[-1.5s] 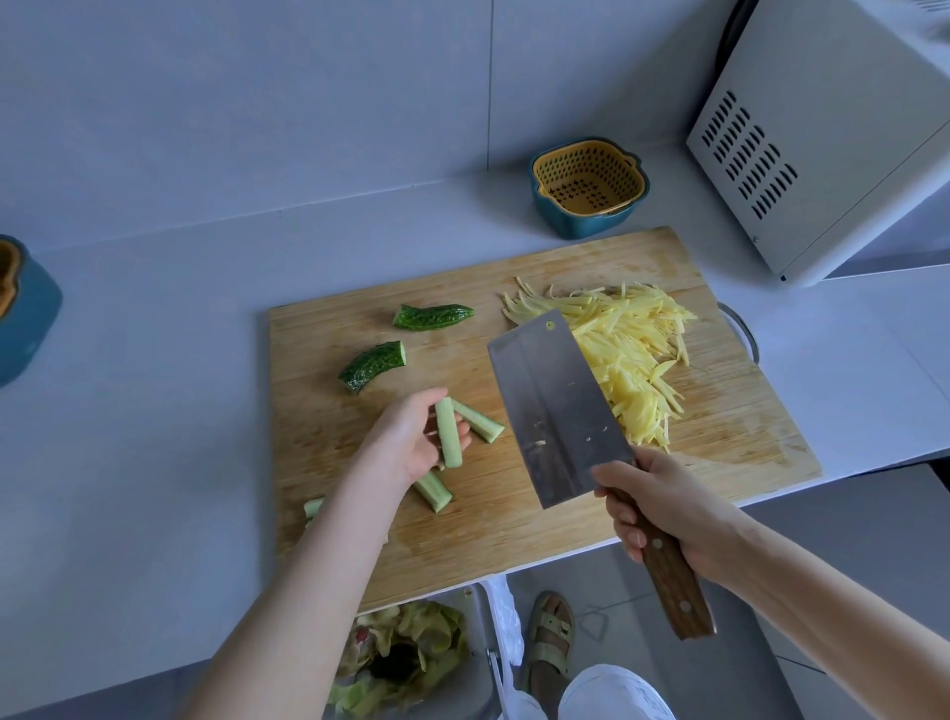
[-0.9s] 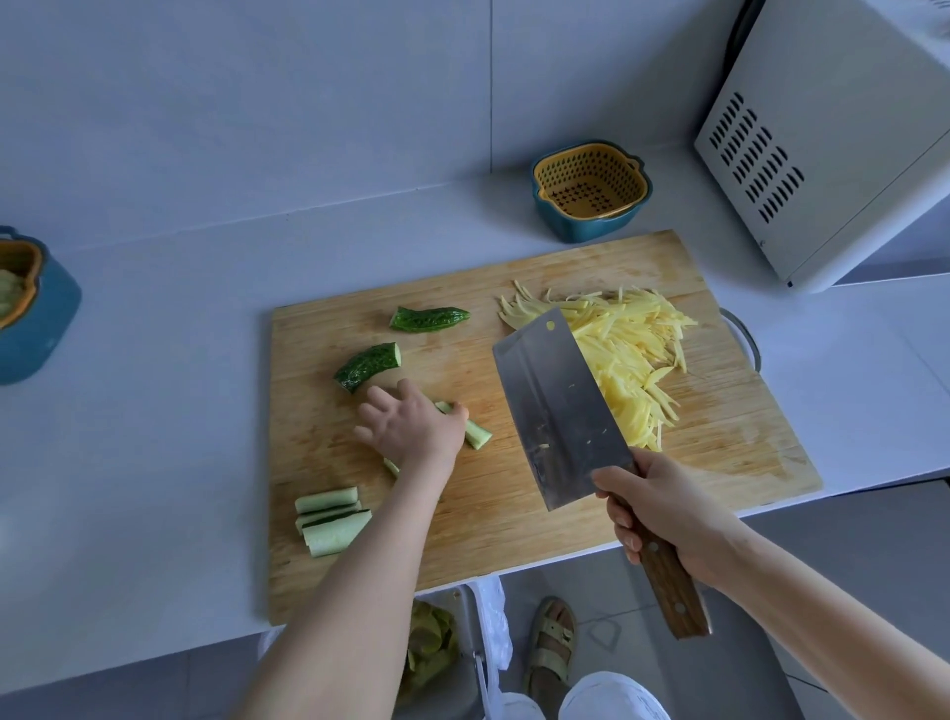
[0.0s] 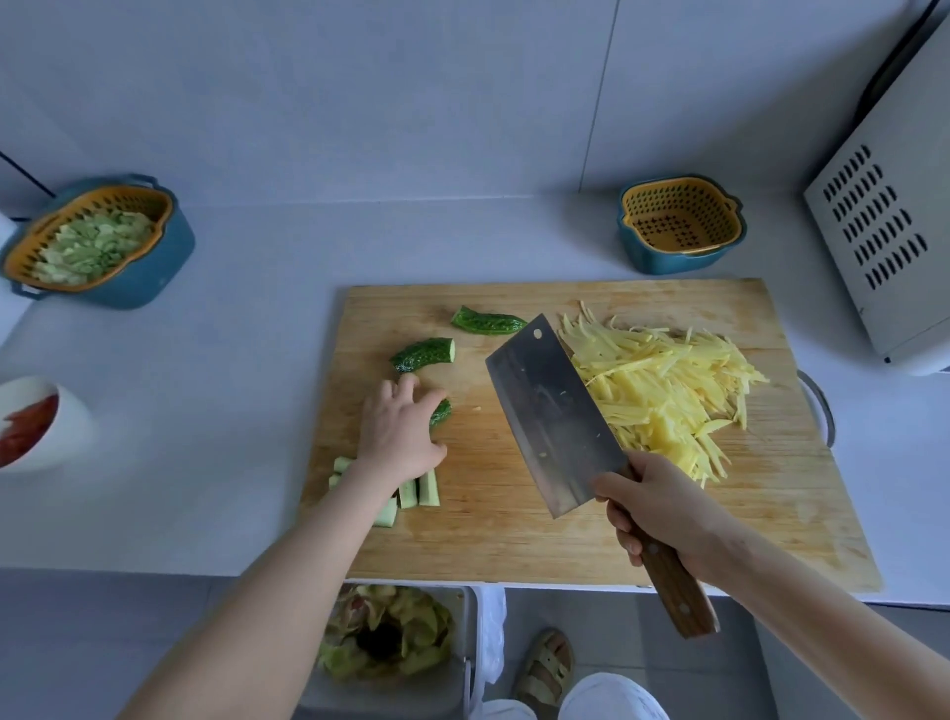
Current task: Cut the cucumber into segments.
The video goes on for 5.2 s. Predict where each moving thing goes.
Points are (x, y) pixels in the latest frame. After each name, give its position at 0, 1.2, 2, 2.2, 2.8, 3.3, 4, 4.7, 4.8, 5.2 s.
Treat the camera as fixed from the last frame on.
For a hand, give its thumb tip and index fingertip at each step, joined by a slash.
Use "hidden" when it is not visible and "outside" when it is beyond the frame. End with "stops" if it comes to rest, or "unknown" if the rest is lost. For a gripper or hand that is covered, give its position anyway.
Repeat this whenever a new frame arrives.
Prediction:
cleaver with wooden handle: (568, 438) (552, 420) (533, 390) (480, 357) (414, 335) (411, 342) (396, 347) (390, 336) (387, 339) (379, 362)
curved cucumber segment: (425, 353) (425, 353) (424, 355) (412, 358) (402, 360) (401, 361) (399, 363) (390, 377) (388, 379) (382, 384)
pale cucumber stick: (436, 413) hidden (372, 428) stops
left hand: (443, 438)/(442, 384) (429, 414)/(436, 407) (436, 352)/(424, 346) (409, 354)/(403, 355) (399, 356)/(388, 358) (398, 357)/(388, 359) (393, 360)/(392, 366) (378, 374)/(388, 381) (383, 371)/(389, 389) (381, 383)/(379, 393)
right hand: (595, 490)/(600, 496) (561, 465)/(564, 476) (550, 439)/(551, 455) (501, 404)/(498, 419) (441, 372)/(452, 388) (438, 381)/(442, 396) (429, 392)/(432, 402) (421, 381)/(429, 397) (420, 384)/(428, 400) (414, 401)/(420, 416)

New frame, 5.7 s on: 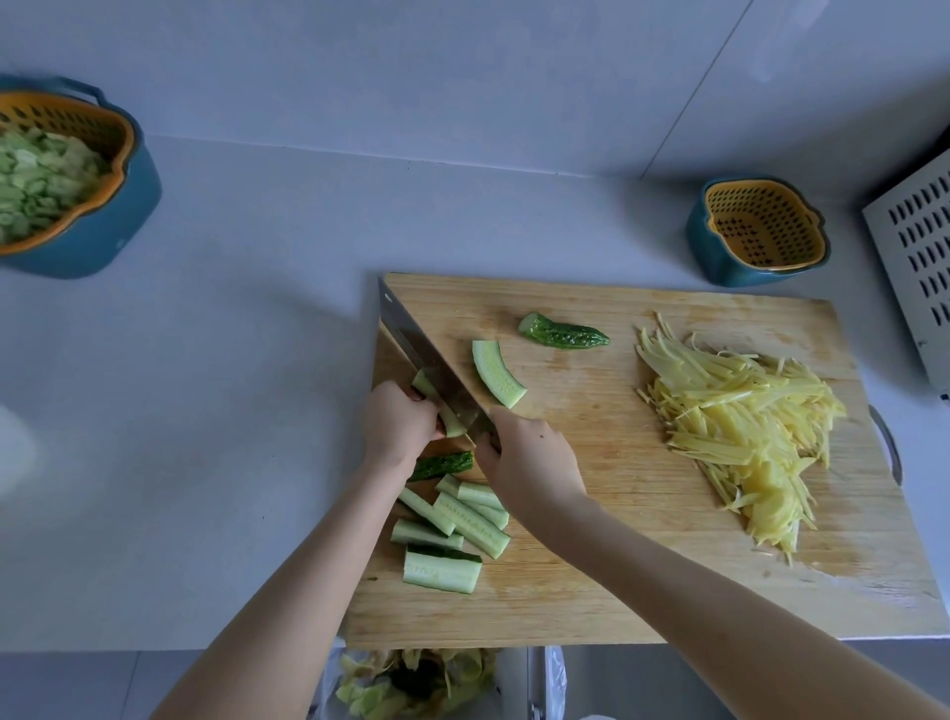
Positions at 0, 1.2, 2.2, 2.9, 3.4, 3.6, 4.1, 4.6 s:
cleaver with wooden handle: (444, 380) (498, 363) (586, 432) (658, 433) (695, 428) (709, 416) (672, 395) (585, 379)
curved cucumber segment: (438, 404) (444, 424) hidden hidden hidden hidden hidden hidden
tapered cucumber end piece: (564, 333) (564, 333) (564, 333) (564, 333) (564, 333) (583, 337) (558, 364) (495, 388)
split cucumber half: (497, 374) (506, 371) (503, 403) (520, 369) (506, 457) (500, 447) stops
left hand: (433, 406)/(441, 414) (474, 358)/(470, 360) (502, 372)/(523, 377) (495, 398)/(512, 341) (510, 444)/(542, 415) (567, 349)/(574, 324) (557, 360)/(549, 361) (499, 379)/(482, 385)
right hand: (486, 434)/(496, 451) (537, 418)/(541, 434) (596, 471)/(604, 485) (662, 477)/(670, 494) (691, 473)/(700, 486) (702, 474)/(709, 482) (675, 452)/(675, 462) (606, 432)/(608, 455)

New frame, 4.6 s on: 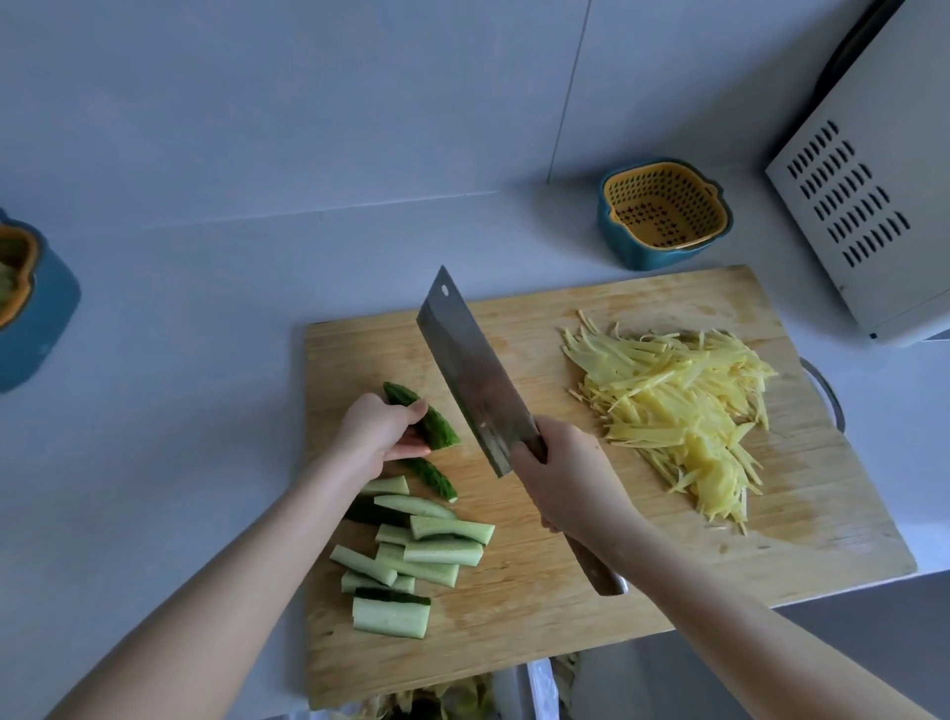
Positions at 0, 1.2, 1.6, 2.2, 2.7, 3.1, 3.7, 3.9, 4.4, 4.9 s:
cleaver with wooden handle: (490, 396) (464, 387) (444, 376) (445, 388) (432, 393) (425, 385) (492, 393) (488, 395) (472, 390) (494, 404)
tapered cucumber end piece: (425, 417) (436, 392) (435, 393) (420, 402) (420, 400) (416, 406) (403, 392) stops
tapered cucumber half: hidden hidden hidden hidden (471, 401) (471, 401) (465, 399) (461, 399) (462, 399) (442, 388)
left hand: (429, 407)/(418, 416) (438, 390)/(436, 388) (434, 391)/(429, 384) (427, 403)/(431, 412) (429, 404)/(434, 414) (415, 411)/(423, 420) (461, 388)/(448, 421) (446, 392)/(446, 418) (447, 395)/(446, 416) (403, 396)/(411, 398)
right hand: (519, 444)/(523, 466) (486, 421)/(497, 442) (474, 424)/(480, 435) (476, 439)/(485, 460) (474, 448)/(477, 462) (460, 438)/(467, 458) (539, 437)/(550, 455) (532, 442)/(541, 457) (526, 431)/(532, 441) (523, 463)/(525, 479)

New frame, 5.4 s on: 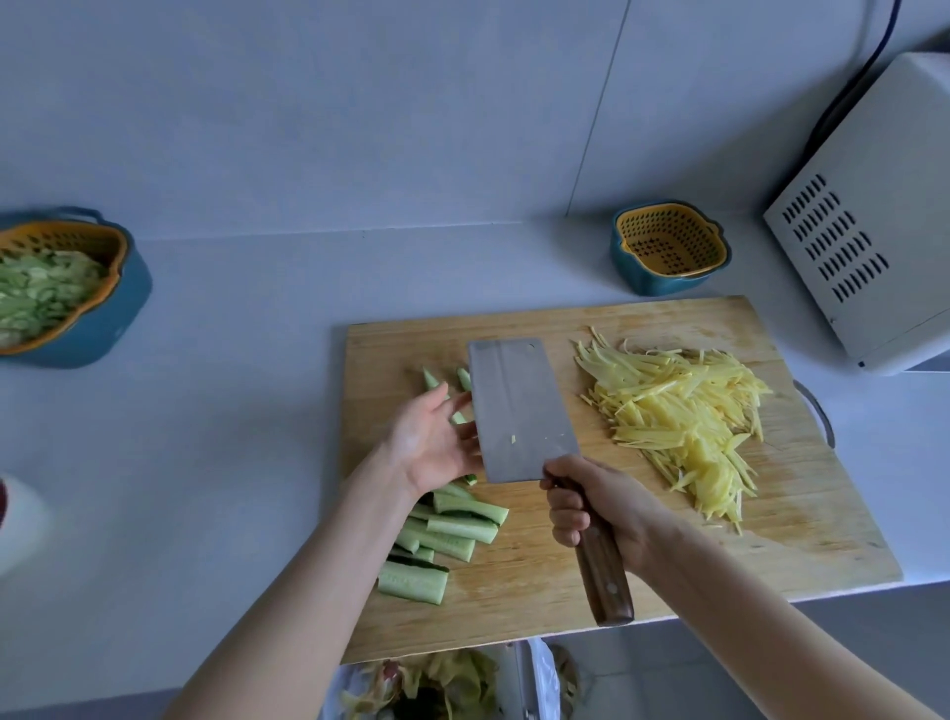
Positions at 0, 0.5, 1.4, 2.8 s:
cleaver with wooden handle: (530, 432) (583, 411) (563, 373) (505, 367)
tapered cucumber end piece: (436, 387) (450, 417) (440, 449) (437, 450)
tapered cucumber half: (465, 384) (491, 397) (445, 447) (444, 438)
left hand: (450, 385)/(490, 394) (472, 355)/(416, 365) (459, 460)/(467, 433) (425, 419)/(440, 419)
right hand: (538, 467)/(547, 479) (582, 448)/(590, 455) (571, 426)/(577, 421) (461, 497)/(474, 476)

